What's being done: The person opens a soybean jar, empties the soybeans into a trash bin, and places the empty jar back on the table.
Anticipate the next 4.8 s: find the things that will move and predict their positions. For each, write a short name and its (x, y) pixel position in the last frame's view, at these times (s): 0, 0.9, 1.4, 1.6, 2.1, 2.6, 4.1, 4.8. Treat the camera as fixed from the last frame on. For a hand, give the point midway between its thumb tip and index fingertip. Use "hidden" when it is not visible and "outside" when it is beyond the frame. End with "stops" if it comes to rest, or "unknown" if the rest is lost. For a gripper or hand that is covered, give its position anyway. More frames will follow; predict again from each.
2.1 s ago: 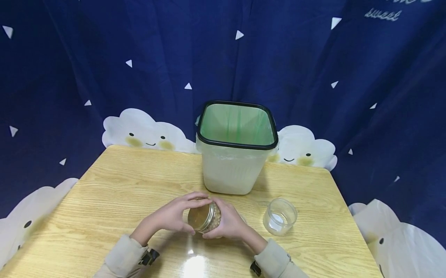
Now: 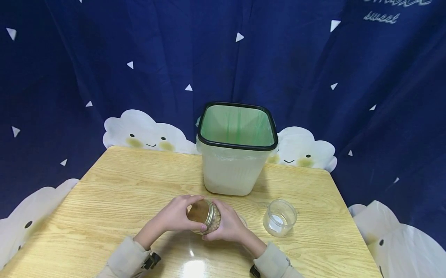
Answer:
round metal jar lid: (199, 214) (200, 217) (200, 214) (199, 214) (200, 217) (200, 215) (198, 213) (185, 205)
left hand: (208, 211) (206, 219) (208, 213) (207, 212) (204, 217) (208, 215) (207, 213) (191, 205)
right hand: (206, 219) (207, 219) (206, 220) (206, 219) (207, 219) (207, 220) (208, 217) (218, 215)

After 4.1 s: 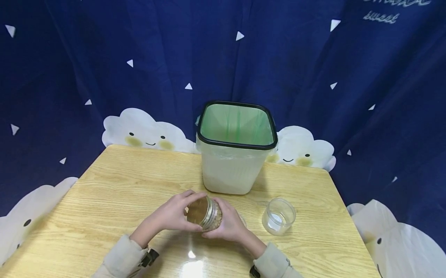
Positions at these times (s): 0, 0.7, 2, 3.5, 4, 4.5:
clear plastic soybean jar: (213, 215) (217, 213) (241, 199) (253, 189) (254, 189) (260, 183)
round metal jar lid: (198, 212) (184, 204) (175, 215) (172, 219) stops
left hand: (206, 211) (191, 204) (180, 213) (188, 148) (200, 132) (208, 130)
right hand: (207, 216) (218, 214) (241, 200) (253, 188) (255, 187) (260, 181)

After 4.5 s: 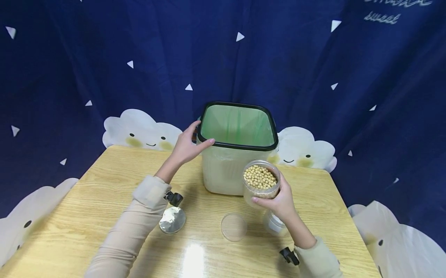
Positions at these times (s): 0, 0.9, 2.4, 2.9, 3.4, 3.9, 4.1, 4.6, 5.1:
clear plastic soybean jar: (261, 184) (278, 147) (266, 111) (267, 111) (265, 108) (263, 108) (262, 108) (260, 106) (257, 107)
right hand: (261, 182) (277, 145) (268, 112) (267, 113) (266, 109) (265, 109) (264, 108) (260, 107) (258, 104)

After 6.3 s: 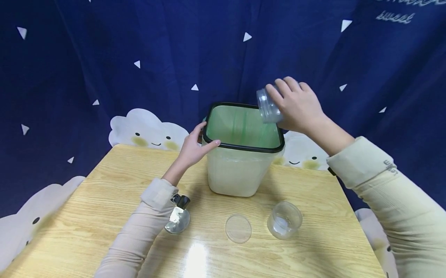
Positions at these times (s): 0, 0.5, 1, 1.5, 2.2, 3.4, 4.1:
clear plastic soybean jar: (273, 103) (272, 112) (261, 137) (256, 159) (237, 187) (210, 210) (212, 215)
right hand: (274, 105) (274, 115) (263, 138) (257, 160) (239, 189) (212, 208) (212, 212)

